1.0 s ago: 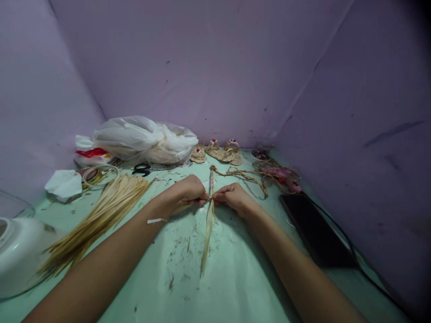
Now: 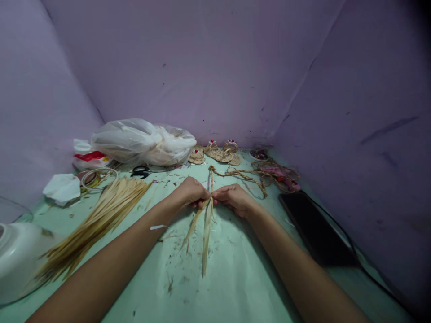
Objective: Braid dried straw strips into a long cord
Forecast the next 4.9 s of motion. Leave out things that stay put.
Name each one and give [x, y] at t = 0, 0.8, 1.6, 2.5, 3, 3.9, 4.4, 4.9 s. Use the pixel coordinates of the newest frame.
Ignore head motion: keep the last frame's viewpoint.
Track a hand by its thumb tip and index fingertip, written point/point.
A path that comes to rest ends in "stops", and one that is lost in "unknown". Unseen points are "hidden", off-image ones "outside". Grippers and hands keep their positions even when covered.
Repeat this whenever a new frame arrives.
braided straw cord with loose ends: [211, 196] [210, 198] [211, 197] [209, 196] [209, 193] [207, 197] [209, 185] [209, 195]
left hand: [210, 197]/[210, 201] [209, 200]/[211, 205] [213, 201]/[213, 201] [210, 198]/[208, 198] [207, 201]/[206, 200] [205, 201]/[205, 203] [209, 208]/[208, 208] [207, 191]/[209, 192]
right hand: [213, 196]/[212, 200] [212, 198]/[209, 201] [214, 197]/[213, 200] [216, 198]/[214, 200] [209, 208]/[208, 209] [209, 200]/[209, 202] [213, 202]/[211, 200] [211, 198]/[211, 199]

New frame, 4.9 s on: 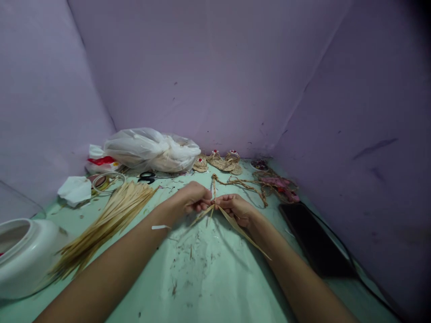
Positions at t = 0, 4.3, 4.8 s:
white paper tissue: [75, 190] hidden [94, 180]
left hand: [211, 198]/[213, 199] [208, 215]/[209, 215] unknown

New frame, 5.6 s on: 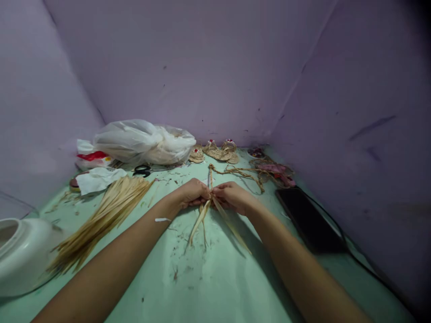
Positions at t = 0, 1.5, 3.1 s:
braided straw cord with loose ends: [210, 195] [209, 181] [209, 194]
left hand: [210, 198]/[209, 199] [214, 206]/[213, 205] unknown
right hand: [213, 192]/[212, 195] [212, 199]/[210, 199] [214, 204]/[213, 204]

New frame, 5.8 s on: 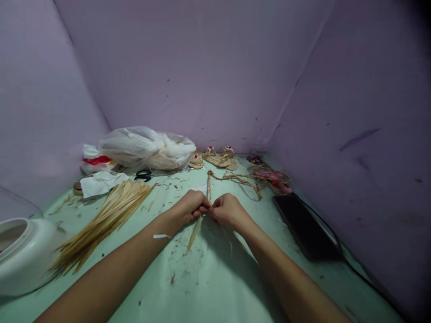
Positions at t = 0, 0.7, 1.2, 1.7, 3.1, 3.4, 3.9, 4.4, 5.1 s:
left hand: [211, 207]/[204, 208] [209, 208]/[207, 209] [208, 214]/[206, 213] [212, 210]/[209, 215] [212, 211]/[208, 211] [216, 210]/[210, 211] [210, 213]/[210, 216] [208, 212]/[208, 218] [150, 173]/[148, 177]
right hand: [207, 213]/[212, 220] [210, 208]/[210, 209] [211, 210]/[212, 211] [215, 211]/[215, 211] [214, 218]/[210, 223] [221, 207]/[220, 211] [213, 209]/[214, 215] stops

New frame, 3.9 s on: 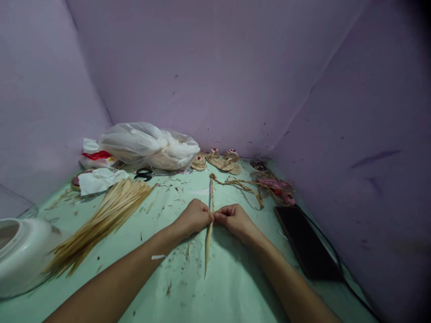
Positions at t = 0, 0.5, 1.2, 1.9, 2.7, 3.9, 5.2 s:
long dried straw strip: hidden hidden hidden hidden [153, 230] [199, 258] [219, 259]
left hand: [211, 220]/[210, 223] [209, 220]/[208, 226] [151, 175]/[149, 179] [134, 194]/[138, 194] [183, 190]/[182, 195] [211, 216]/[209, 218] [221, 214]/[212, 219]

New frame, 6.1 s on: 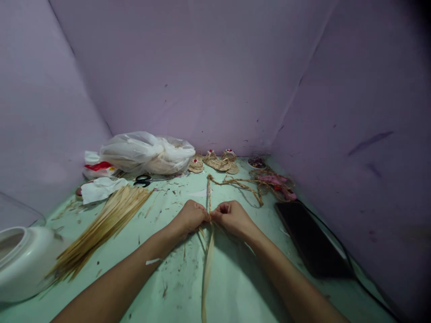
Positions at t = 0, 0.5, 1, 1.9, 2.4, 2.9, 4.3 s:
long dried straw strip: [208, 265] [208, 277] [216, 269] [246, 263] hidden hidden hidden
left hand: [209, 220]/[203, 220] [207, 219]/[201, 217] [210, 217]/[209, 220] [210, 220]/[206, 223] [208, 222]/[208, 225] [208, 220]/[208, 223] [202, 227]/[202, 228]
right hand: [213, 216]/[214, 221] [209, 226]/[208, 228] [210, 221]/[209, 212] [209, 214]/[205, 210] [207, 219]/[210, 222] [208, 220]/[211, 226] [205, 217]/[206, 218]

